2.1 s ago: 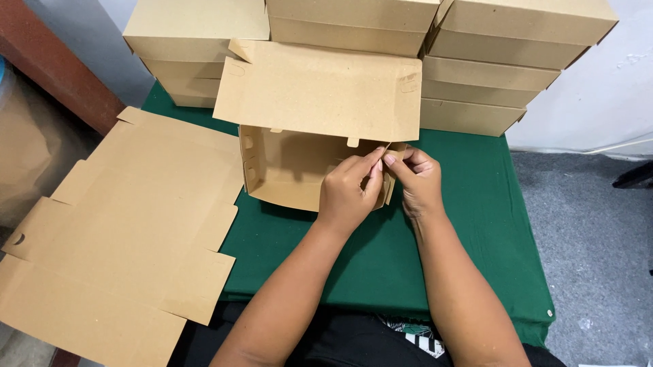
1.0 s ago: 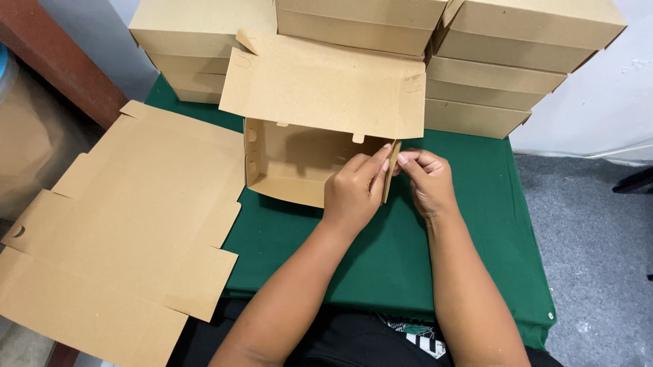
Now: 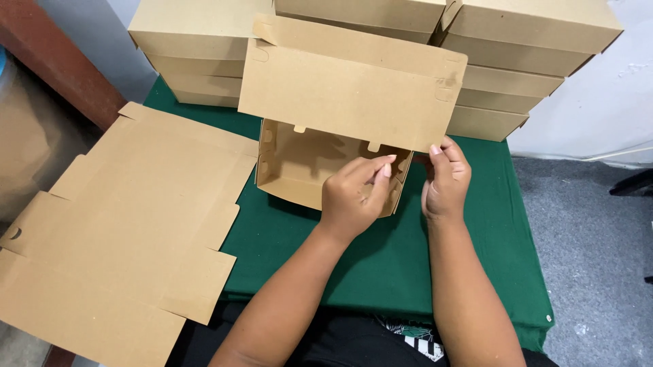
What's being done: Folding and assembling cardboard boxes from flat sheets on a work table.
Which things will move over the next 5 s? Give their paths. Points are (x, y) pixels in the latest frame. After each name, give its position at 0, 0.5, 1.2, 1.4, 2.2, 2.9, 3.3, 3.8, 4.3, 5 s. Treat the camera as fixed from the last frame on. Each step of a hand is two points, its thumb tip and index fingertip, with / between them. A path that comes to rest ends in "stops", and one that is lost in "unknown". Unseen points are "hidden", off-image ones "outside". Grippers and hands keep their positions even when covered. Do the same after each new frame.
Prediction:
brown cardboard box with hinged lid: (343, 122) (335, 156) (326, 142) (327, 135) (314, 128) (316, 129) (317, 130) (316, 131) (320, 134) (333, 140)
left hand: (383, 168)/(394, 160) (396, 161)/(395, 158) (385, 168)/(382, 162) (380, 158)/(367, 158) (372, 160)/(369, 158) (370, 161)/(367, 164) (370, 161)/(367, 165) (373, 161)/(373, 158) (388, 173)/(382, 169) (318, 139)/(286, 120)
right hand: (432, 145)/(428, 130) (423, 143)/(428, 150) (415, 160)/(406, 160) (415, 155)/(409, 155) (398, 159)/(397, 158) (388, 164)/(389, 164) (389, 164)/(389, 163) (380, 165)/(380, 152) (386, 167)/(401, 134) (405, 162)/(418, 146)

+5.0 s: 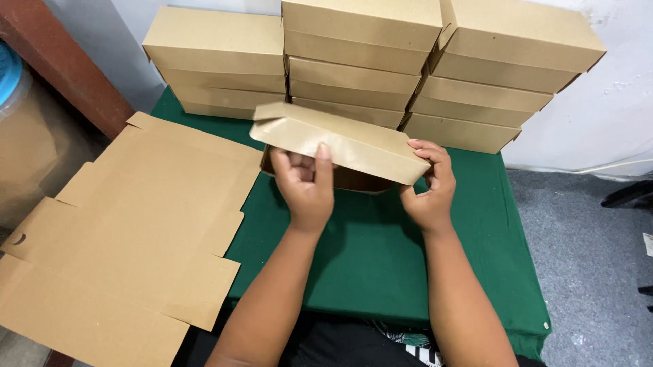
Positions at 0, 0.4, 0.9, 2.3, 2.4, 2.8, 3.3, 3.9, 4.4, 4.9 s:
brown cardboard box with hinged lid: (337, 150) (315, 140) (337, 140) (329, 145) (330, 145) (331, 147) (338, 146) (328, 138) stops
left hand: (323, 149)/(292, 130) (371, 184)/(352, 168) (379, 198)/(406, 192) (380, 192)/(377, 189) (382, 193)/(379, 190) (381, 189)/(379, 188) (377, 183)/(376, 177) (379, 179)/(380, 167) (378, 181)/(379, 167) (375, 182)/(376, 172)
right hand: (404, 171)/(417, 155) (383, 185)/(385, 148) (421, 173)/(413, 156) (401, 178)/(399, 182) (402, 179)/(400, 183) (397, 182)/(397, 188) (401, 173)/(402, 172) (388, 179)/(393, 183) (386, 181)/(392, 188) (381, 179)/(383, 188)

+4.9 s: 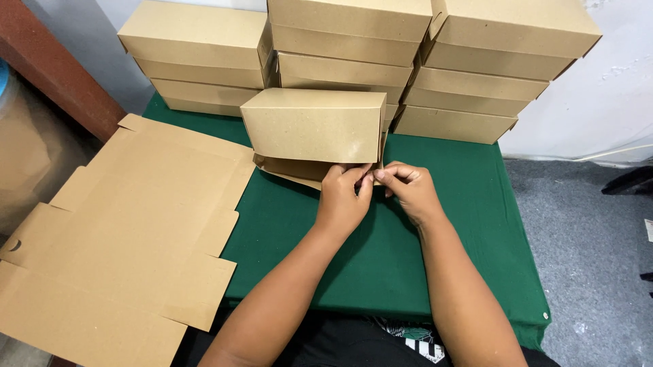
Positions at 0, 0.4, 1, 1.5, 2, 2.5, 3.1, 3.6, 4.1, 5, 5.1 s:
brown cardboard box with hinged lid: (317, 137) (317, 137) (318, 139) (318, 135) (318, 135) (320, 139) (346, 152) (375, 160) (407, 127) (408, 146) (412, 148)
left hand: (369, 177)/(369, 167) (368, 182)/(373, 164) (370, 184)/(371, 172) (373, 180)/(374, 168) (369, 180)/(369, 171) (375, 183)/(378, 174) (400, 206)/(404, 207) (356, 220)/(323, 161) (392, 184)/(345, 127) (404, 230)/(408, 172) (403, 231)/(403, 173)
right hand: (375, 174)/(377, 183) (380, 171)/(383, 180) (377, 178)/(378, 179) (375, 175)/(377, 176) (387, 174)/(384, 173) (388, 163)/(385, 168) (401, 162)/(413, 131) (449, 146)/(440, 137) (453, 146)/(444, 142) (441, 149)/(439, 144) (446, 148)/(444, 142)

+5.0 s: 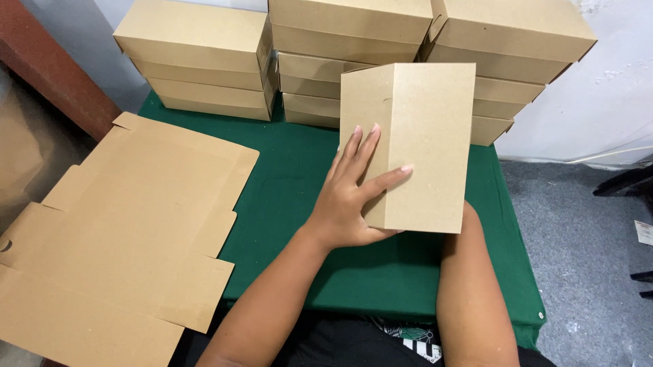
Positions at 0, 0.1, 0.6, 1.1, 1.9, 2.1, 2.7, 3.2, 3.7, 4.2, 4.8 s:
brown cardboard box with hinged lid: (408, 146) (413, 148) (407, 179) (387, 153) (386, 161) (387, 158) (363, 152) (369, 146) (369, 147) (359, 148) (359, 147)
left hand: (406, 229)/(412, 172) (405, 230)/(406, 172) (370, 210)/(379, 156) (316, 140)/(313, 114) (300, 141)/(308, 126) (299, 145)/(307, 122) (285, 138)/(285, 122) (345, 171)/(278, 106) (318, 150)/(274, 113) (312, 146)/(294, 141) (292, 144)/(290, 131)
right hand: (440, 149)/(438, 144) (445, 148)/(444, 143) (447, 154)/(446, 147) (440, 150)/(446, 141) (451, 143)/(448, 138) (453, 144)/(442, 135) (427, 152)/(428, 128) (434, 147)/(440, 123) (436, 155)/(439, 130) (418, 184)/(424, 152) (406, 182)/(408, 158)

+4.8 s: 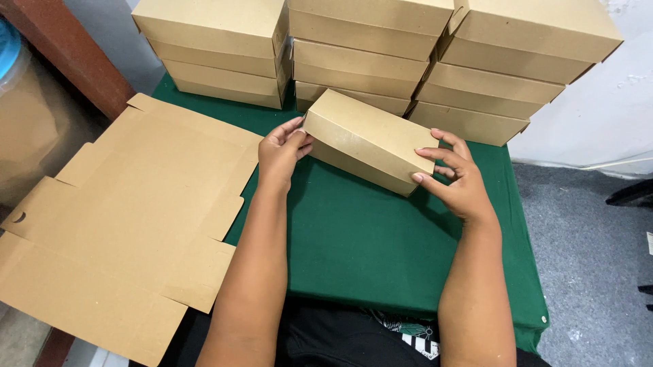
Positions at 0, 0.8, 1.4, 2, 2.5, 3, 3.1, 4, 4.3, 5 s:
brown cardboard box with hinged lid: (370, 140) (370, 139) (375, 149) (381, 152) (379, 152) (382, 155) (389, 152) (386, 169) stops
left hand: (303, 134)/(301, 121) (316, 131)/(309, 113) (336, 133)/(311, 106) (352, 161)/(337, 104) (349, 145)/(330, 102) (329, 136)/(324, 106) (328, 140)/(325, 99) (323, 139)/(327, 107) (314, 125)/(324, 141) (356, 195)/(358, 145)
right hand: (416, 177)/(420, 153) (413, 166)/(417, 139) (432, 171)/(452, 122) (424, 159)/(433, 126) (425, 158)/(433, 127) (442, 152)/(445, 125) (460, 156)/(466, 121) (482, 168)/(468, 120) (464, 145)/(427, 142) (406, 194)/(415, 142)

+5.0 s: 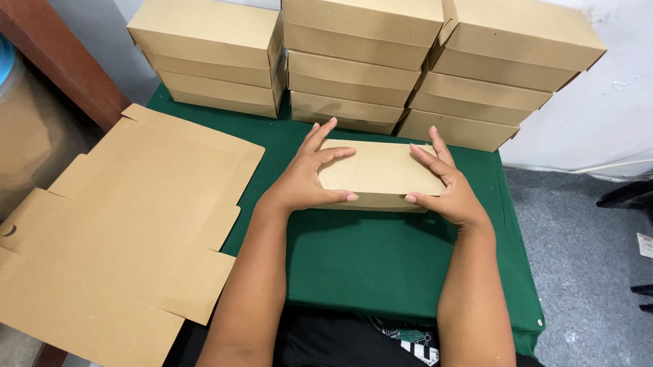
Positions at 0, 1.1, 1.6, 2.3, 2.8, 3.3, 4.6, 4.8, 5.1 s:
brown cardboard box with hinged lid: (380, 174) (368, 140) (255, 62) outside outside (199, 1) stops
flat die-cut cardboard sheet: (122, 231) (122, 231) (122, 231) (122, 231) (122, 231) (122, 231) (265, 261) (316, 242) (322, 244)
left hand: (354, 202)/(355, 153) (331, 139)/(300, 125) (190, 87)/(135, 87) (159, 0)/(92, 15) (260, 30)/outside (263, 140)/(223, 101) (307, 214)/(314, 195) (276, 229)/(267, 196) (271, 232)/(258, 201)
right hand: (403, 201)/(411, 149) (407, 181)/(436, 128) (414, 177)/(405, 138) (399, 154)/(394, 138) (348, 87)/(354, 32) (318, 156)/(318, 117) (371, 202)/(365, 190) (409, 182)/(408, 170) (404, 186)/(415, 173)

